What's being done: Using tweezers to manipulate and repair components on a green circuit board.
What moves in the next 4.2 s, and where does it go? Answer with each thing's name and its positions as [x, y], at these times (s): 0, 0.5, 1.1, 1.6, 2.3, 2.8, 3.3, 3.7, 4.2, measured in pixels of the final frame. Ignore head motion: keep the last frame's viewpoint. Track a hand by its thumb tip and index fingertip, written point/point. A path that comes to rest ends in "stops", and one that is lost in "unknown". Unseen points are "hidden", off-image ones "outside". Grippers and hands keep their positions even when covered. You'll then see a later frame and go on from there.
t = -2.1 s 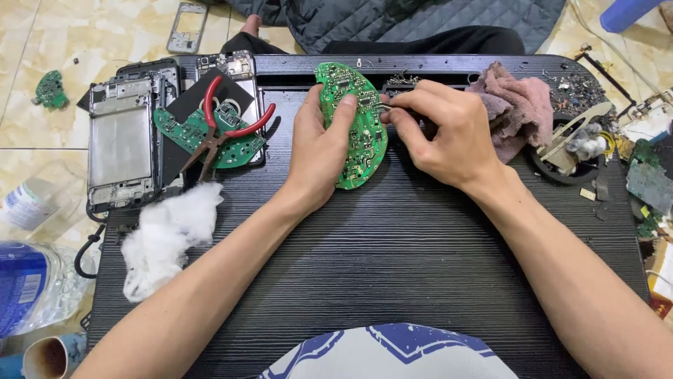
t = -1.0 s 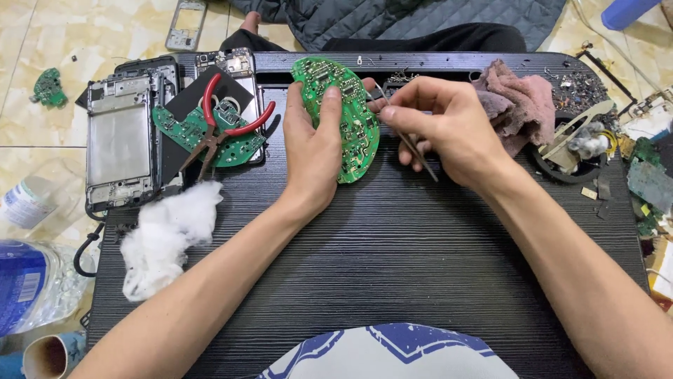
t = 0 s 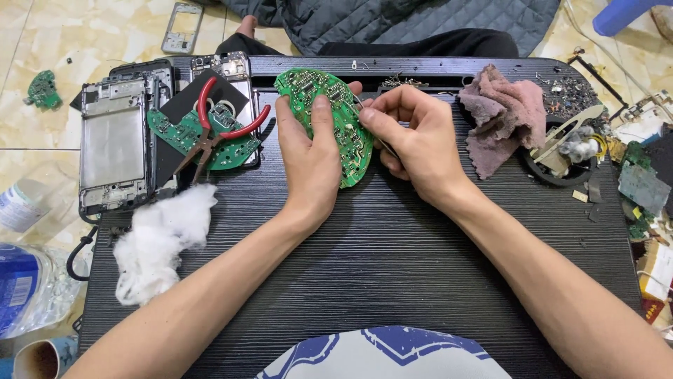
metal tweezers: [383, 140] [382, 140] [354, 114] [349, 114] [357, 112] [350, 115] [359, 108] [361, 106] [365, 108]
left hand: [318, 97]/[305, 79] [321, 99]/[313, 81] [322, 102]/[302, 86] [321, 101]/[313, 89] [326, 101]/[316, 87] [319, 104]/[316, 90] [321, 96]/[322, 86] [325, 97]/[325, 84] [336, 98]/[331, 88]
right hand: [366, 110]/[371, 110] [364, 110]/[372, 112] [351, 122]/[357, 118] [351, 120]/[354, 121] [355, 121]/[362, 116] [351, 121]/[357, 123] [362, 115]/[367, 111] [360, 115]/[368, 110] [367, 112]/[375, 113]

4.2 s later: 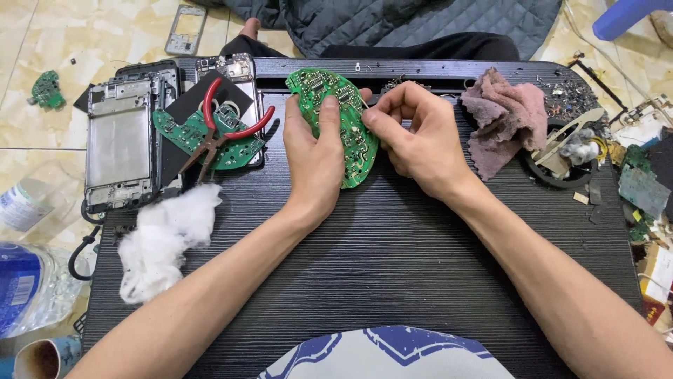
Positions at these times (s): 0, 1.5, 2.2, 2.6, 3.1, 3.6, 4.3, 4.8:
metal tweezers: [367, 107] [396, 129] [373, 94] [370, 99] [365, 103] [400, 131] [396, 132] [376, 97]
left hand: [339, 97]/[334, 87] [340, 96]/[333, 83] [336, 96]/[329, 87] [335, 103]/[328, 97] [334, 103]/[318, 94] [342, 102]/[336, 87] [344, 102]/[338, 84] [343, 104]/[338, 93]
right hand: [369, 111]/[377, 112] [382, 98]/[382, 104] [378, 98]/[377, 105] [367, 110]/[373, 115] [362, 113]/[372, 121] [389, 97]/[388, 108] [382, 96]/[383, 111] [369, 109]/[380, 118]

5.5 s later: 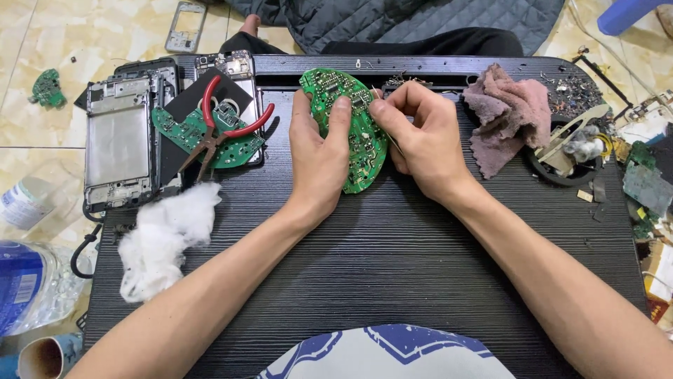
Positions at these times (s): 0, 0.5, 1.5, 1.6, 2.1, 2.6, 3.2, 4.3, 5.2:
green semicircular circuit board: [352, 128] [353, 127] [352, 127] [352, 127] [354, 122] [352, 120] [340, 116] [352, 123] [362, 131]
metal tweezers: [392, 138] [396, 135] [397, 136] [398, 137] [400, 132] [403, 129] [403, 127] [429, 122] [438, 97]
left hand: [345, 104]/[340, 87] [348, 104]/[340, 87] [344, 103]/[341, 85] [346, 107]/[342, 86] [358, 106]/[333, 72] [343, 100]/[337, 77] [346, 107]/[323, 77] [354, 116]/[302, 56] [365, 128]/[338, 57]
right hand: [378, 104]/[383, 118] [381, 101]/[385, 115] [380, 103]/[385, 113] [379, 106]/[386, 114] [384, 103]/[388, 111] [385, 99]/[391, 108] [391, 100]/[394, 110] [415, 94]/[389, 76] [398, 99]/[398, 86]

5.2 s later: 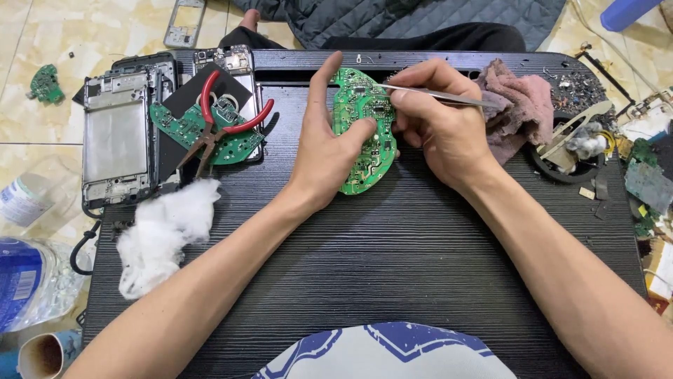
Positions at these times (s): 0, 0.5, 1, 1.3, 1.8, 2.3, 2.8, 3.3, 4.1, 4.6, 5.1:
metal tweezers: [440, 96] [431, 96] [432, 99] [433, 104] [433, 102] [437, 101] [436, 101] [431, 105] [433, 106] [431, 113] [429, 108]
right hand: [399, 97]/[400, 85] [397, 96]/[398, 83] [394, 100]/[395, 86] [391, 103]/[394, 91] [395, 100]/[396, 89] [396, 98]/[398, 89] [397, 96]/[398, 86] [389, 101]/[392, 91] [394, 103]/[397, 91] [386, 108]/[391, 96] [389, 103]/[393, 93]

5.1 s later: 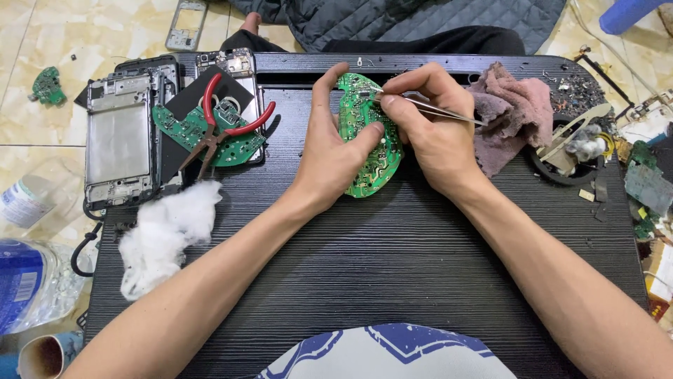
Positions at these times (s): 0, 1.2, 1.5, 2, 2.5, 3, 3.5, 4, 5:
green semicircular circuit board: [369, 133] [366, 131] [356, 127] [335, 109] [348, 103] [351, 100] [369, 108] [374, 113] [370, 119]
metal tweezers: [428, 107] [437, 104] [441, 95] [436, 101] [441, 91] [443, 90] [447, 92] [444, 96] [433, 114]
left hand: [375, 131]/[346, 64] [372, 124]/[339, 60] [351, 105]/[323, 61] [334, 91]/[319, 74] [349, 102]/[323, 80] [338, 96]/[320, 78] [359, 114]/[347, 72] [392, 137]/[349, 80] [384, 144]/[343, 96]
right hand: [388, 103]/[392, 92] [399, 100]/[403, 89] [412, 91]/[418, 78] [398, 103]/[401, 88] [412, 91]/[416, 77] [416, 88]/[418, 75] [417, 93]/[423, 78] [407, 100]/[414, 84] [384, 116]/[395, 115]

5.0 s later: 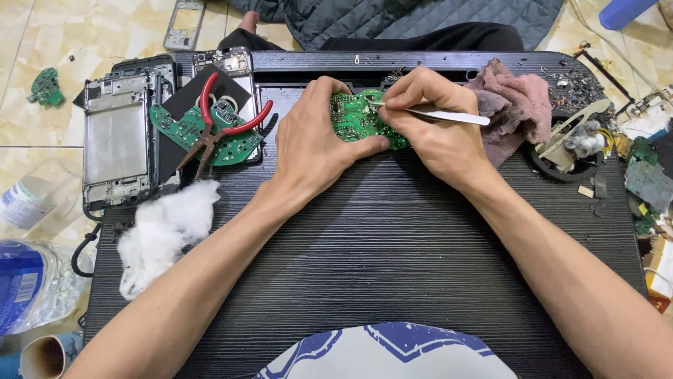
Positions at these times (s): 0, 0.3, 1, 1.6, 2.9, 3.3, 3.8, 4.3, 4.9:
metal tweezers: [431, 113] [439, 97] [439, 108] [443, 104] [439, 106] [435, 111] [436, 109] [447, 99] [451, 94]
left hand: [383, 143]/[342, 95] [389, 146]/[345, 100] [395, 142]/[344, 99] [397, 143]/[346, 101] [398, 122]/[342, 101] stops
right hand: [383, 115]/[394, 113] [395, 107]/[408, 101] [390, 110]/[405, 108] [396, 114]/[414, 105] [397, 109]/[415, 111] [395, 116]/[414, 117] [393, 114]/[412, 114] [402, 102]/[419, 101] [410, 100]/[420, 87]

